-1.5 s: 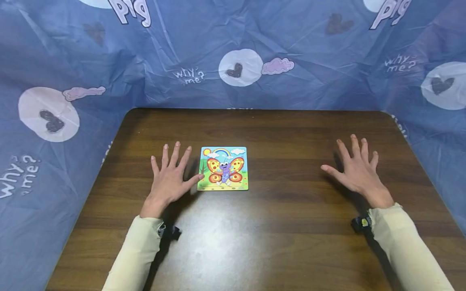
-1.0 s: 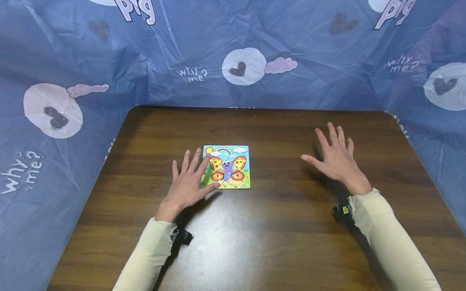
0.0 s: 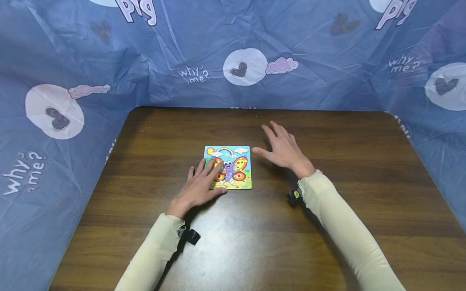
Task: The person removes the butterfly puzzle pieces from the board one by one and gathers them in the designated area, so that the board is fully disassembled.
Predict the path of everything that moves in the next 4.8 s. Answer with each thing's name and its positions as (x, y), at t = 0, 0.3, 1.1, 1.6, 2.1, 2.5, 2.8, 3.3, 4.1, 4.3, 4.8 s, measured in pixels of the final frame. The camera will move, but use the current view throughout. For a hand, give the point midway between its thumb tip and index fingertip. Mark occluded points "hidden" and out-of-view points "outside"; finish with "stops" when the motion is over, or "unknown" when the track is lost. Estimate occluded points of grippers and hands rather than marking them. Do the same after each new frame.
right hand: (255, 138) (247, 140) (224, 145) (215, 150) (214, 153) (214, 153) (211, 152) stops

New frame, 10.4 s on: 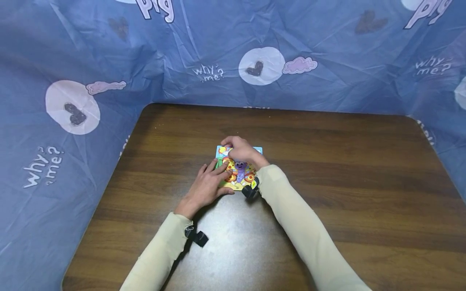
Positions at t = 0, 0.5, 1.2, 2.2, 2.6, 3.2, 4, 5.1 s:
sun and cloud puzzle piece: (225, 151) (226, 152) (228, 152) (241, 146) (250, 145) (264, 146) (284, 149) (300, 154)
right hand: (224, 150) (226, 151) (224, 153) (238, 145) (248, 145) (263, 145) (282, 147) (298, 151)

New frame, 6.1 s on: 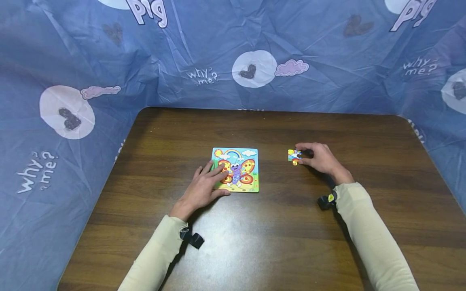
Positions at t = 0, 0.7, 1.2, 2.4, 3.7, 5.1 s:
left hand: (228, 181) (228, 180) (228, 180) (239, 180) stops
right hand: (292, 153) (284, 144) (253, 144) (225, 154) (222, 157) (226, 155)

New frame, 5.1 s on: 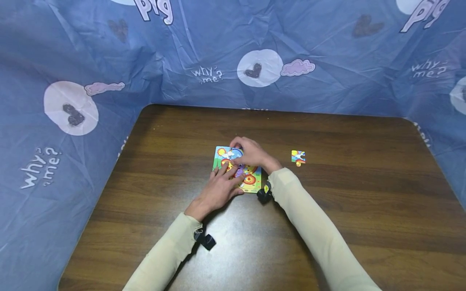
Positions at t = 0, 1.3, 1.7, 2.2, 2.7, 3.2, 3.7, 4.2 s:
blue rainbow puzzle piece: (237, 153) (251, 152) (264, 153) (279, 153) (294, 152) (307, 153) (319, 155) (322, 156)
right hand: (229, 154) (242, 153) (255, 153) (268, 153) (284, 152) (295, 153) (306, 154) (311, 156)

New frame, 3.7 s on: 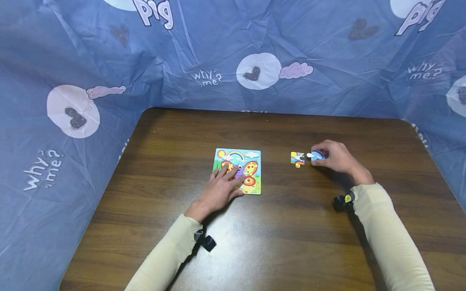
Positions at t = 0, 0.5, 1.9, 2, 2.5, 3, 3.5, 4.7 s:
right hand: (305, 156) (310, 157) (309, 157) (309, 156) (299, 146) (276, 145) (254, 149) (240, 161)

